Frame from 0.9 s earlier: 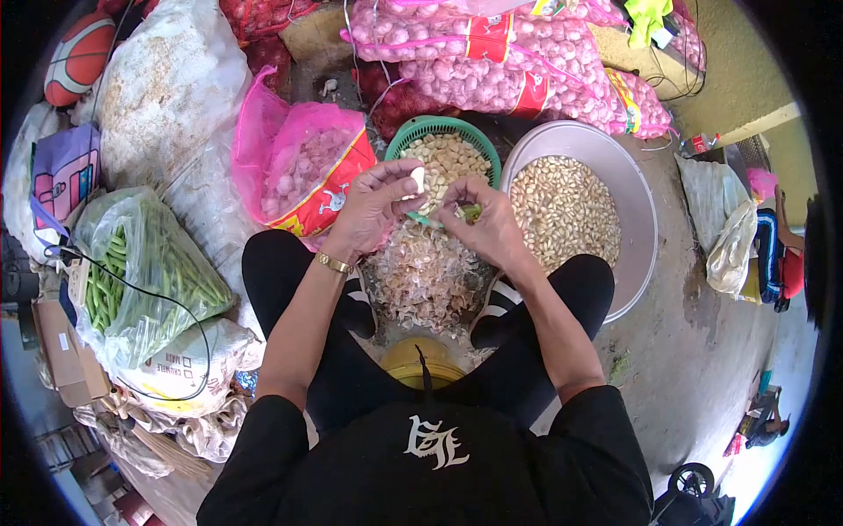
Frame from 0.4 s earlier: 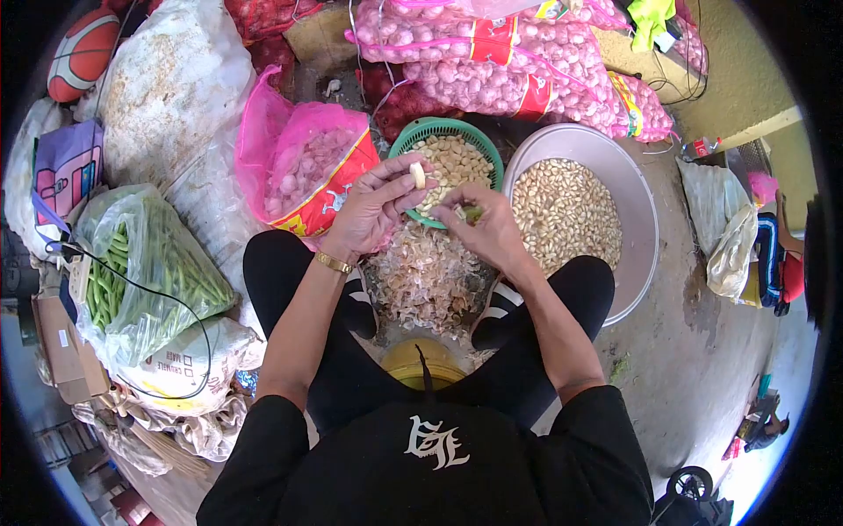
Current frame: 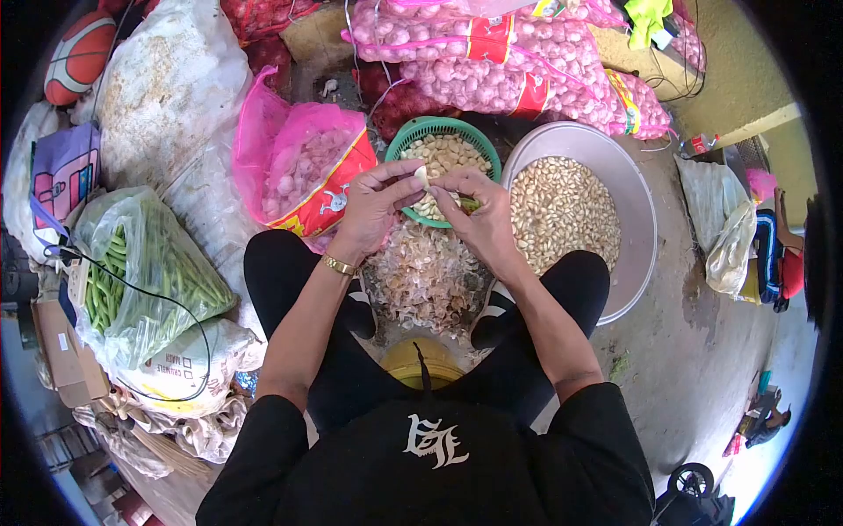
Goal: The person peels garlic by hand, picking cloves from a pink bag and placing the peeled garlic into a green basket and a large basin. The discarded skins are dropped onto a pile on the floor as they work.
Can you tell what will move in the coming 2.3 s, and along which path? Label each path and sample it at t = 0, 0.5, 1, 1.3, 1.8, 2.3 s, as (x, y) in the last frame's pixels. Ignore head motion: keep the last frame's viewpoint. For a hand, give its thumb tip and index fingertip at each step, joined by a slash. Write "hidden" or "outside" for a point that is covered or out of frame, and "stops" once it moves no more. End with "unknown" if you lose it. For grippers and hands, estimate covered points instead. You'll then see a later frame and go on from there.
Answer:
small knife with yellow-green handle: (464, 201) (464, 192) (471, 211) (475, 212) (464, 235) (584, 243)
left hand: (414, 180)/(419, 163) (421, 183)/(427, 164) (415, 179)/(421, 161) (424, 177)/(427, 169) (445, 169)/(440, 158) (606, 183)/(612, 201)
right hand: (438, 195)/(436, 183) (441, 191)/(445, 187) (456, 218)/(462, 210) (460, 219)/(466, 210) (454, 241)/(455, 230) (575, 247)/(575, 231)

